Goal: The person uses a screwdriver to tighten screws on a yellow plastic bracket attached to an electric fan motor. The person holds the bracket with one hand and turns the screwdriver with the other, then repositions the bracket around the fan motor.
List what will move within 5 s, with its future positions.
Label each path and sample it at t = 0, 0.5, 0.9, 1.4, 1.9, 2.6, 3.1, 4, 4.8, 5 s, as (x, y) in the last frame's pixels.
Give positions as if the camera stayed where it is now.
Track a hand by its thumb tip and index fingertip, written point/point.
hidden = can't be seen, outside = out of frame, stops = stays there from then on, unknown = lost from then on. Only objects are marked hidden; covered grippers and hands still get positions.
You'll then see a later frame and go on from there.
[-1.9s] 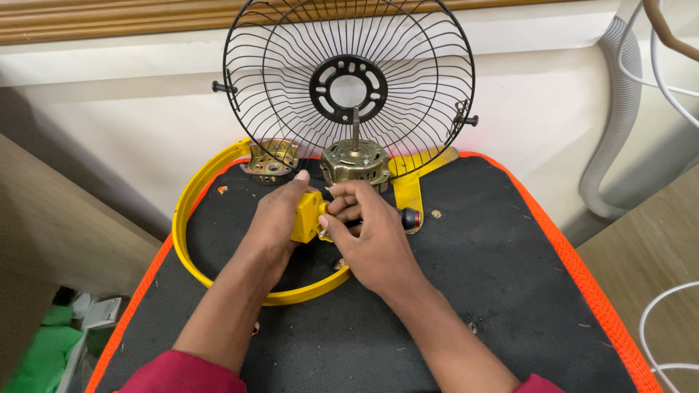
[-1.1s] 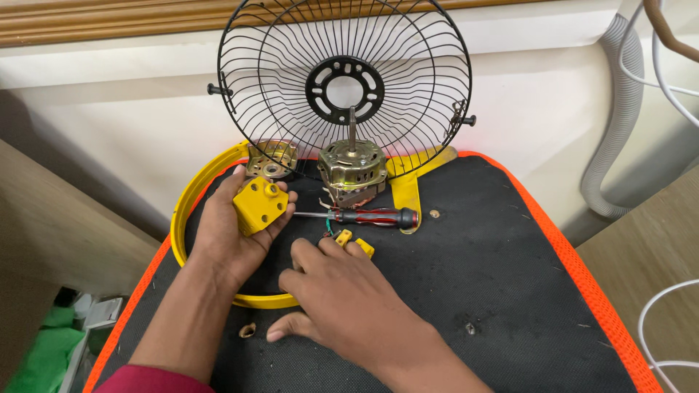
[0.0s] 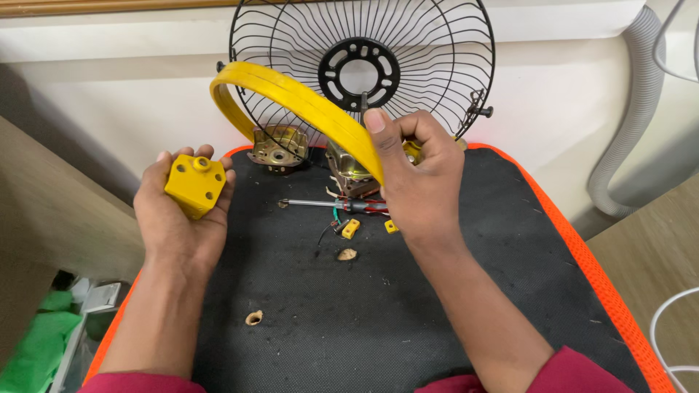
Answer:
yellow plastic mounting block: (197, 183) (229, 190) (248, 192) (266, 195) (283, 188) (285, 193) (283, 192) (288, 193) (285, 187) (289, 193)
yellow curved fan bracket: (273, 85) (331, 54) (362, 67) (353, 70) stops
yellow screw knob: (412, 151) (464, 146) (495, 143) hidden hidden (306, 171) (301, 177) (307, 179) (298, 165) (298, 174)
left hand: (161, 155)/(186, 153) (202, 158)/(224, 155) (222, 158)/(243, 160) (244, 157)/(268, 162) (261, 150)/(286, 156) (271, 150)/(292, 157) (261, 147)/(295, 160) (294, 159)/(304, 154) (266, 144)/(298, 154) (272, 146)/(302, 157)
right hand: (374, 115)/(383, 146) (467, 98)/(454, 138) (480, 115)/(483, 134) (403, 154)/(398, 135) (326, 160)/(324, 147) (297, 186)/(304, 155) (293, 194)/(295, 166) (296, 155)/(315, 185) (289, 173)/(297, 159) (288, 155)/(314, 185)

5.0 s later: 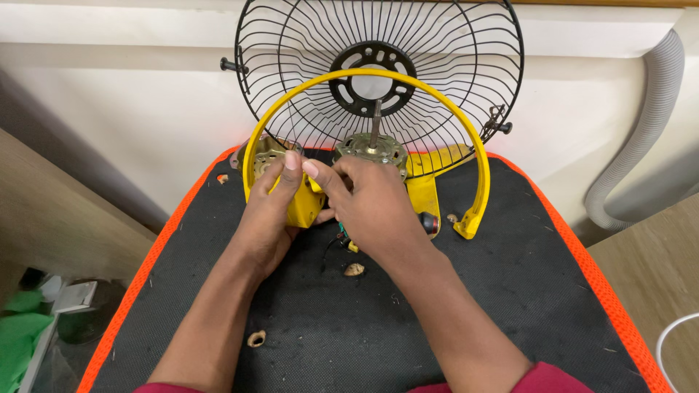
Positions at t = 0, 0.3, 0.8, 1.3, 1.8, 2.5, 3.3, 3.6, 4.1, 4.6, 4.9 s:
yellow plastic mounting block: (304, 203) (299, 197) (289, 192) (274, 193) (294, 201) (289, 200) (297, 211) (301, 206) (303, 208) (306, 215) (308, 219)
yellow screw knob: (316, 184) (323, 182) (321, 173) (306, 178) (316, 193) (316, 188) (326, 202) (330, 202) (336, 204) (340, 213) (343, 213)
left hand: (289, 153)/(317, 164) (319, 178)/(320, 164) (250, 145)/(305, 160) (227, 145)/(285, 162) (287, 158)/(303, 168) (283, 157)/(300, 168) (299, 167)/(310, 177) (300, 164)/(314, 172) (301, 162)/(317, 175) (307, 166)/(321, 182) (309, 169)/(322, 185)
right hand: (308, 165)/(330, 196) (317, 150)/(331, 199) (311, 192)/(314, 152) (303, 198)/(304, 164) (310, 182)/(327, 205) (306, 209)/(319, 170) (313, 211)/(330, 197) (320, 219)/(325, 185) (323, 217)/(340, 191) (323, 216)/(347, 195) (330, 221)/(340, 216)

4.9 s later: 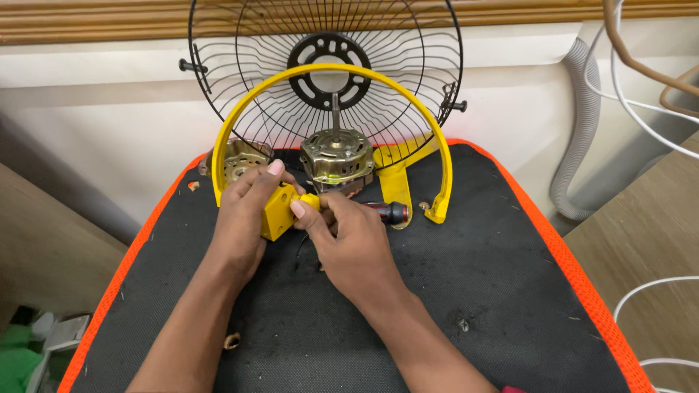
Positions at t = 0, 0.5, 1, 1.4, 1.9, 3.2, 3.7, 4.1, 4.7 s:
right hand: (296, 210)/(308, 207) (293, 210)/(311, 194) (296, 205)/(313, 206) (296, 215)/(309, 194) (292, 215)/(311, 198) (301, 214)/(315, 191) (303, 199)/(318, 203) (298, 212)/(309, 194) (308, 196)/(313, 206)

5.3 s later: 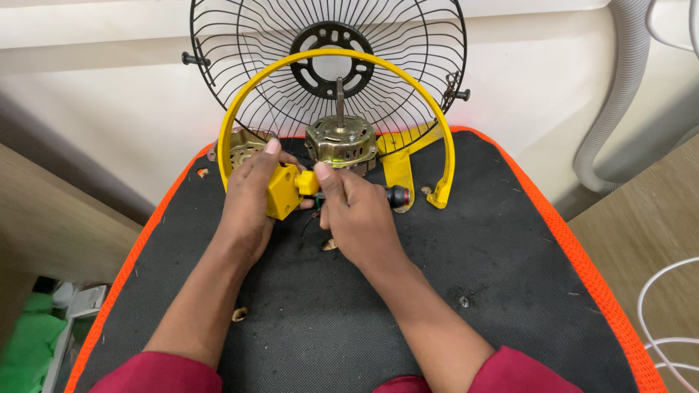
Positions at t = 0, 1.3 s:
right hand: (311, 173)/(315, 190) (297, 193)/(306, 178)

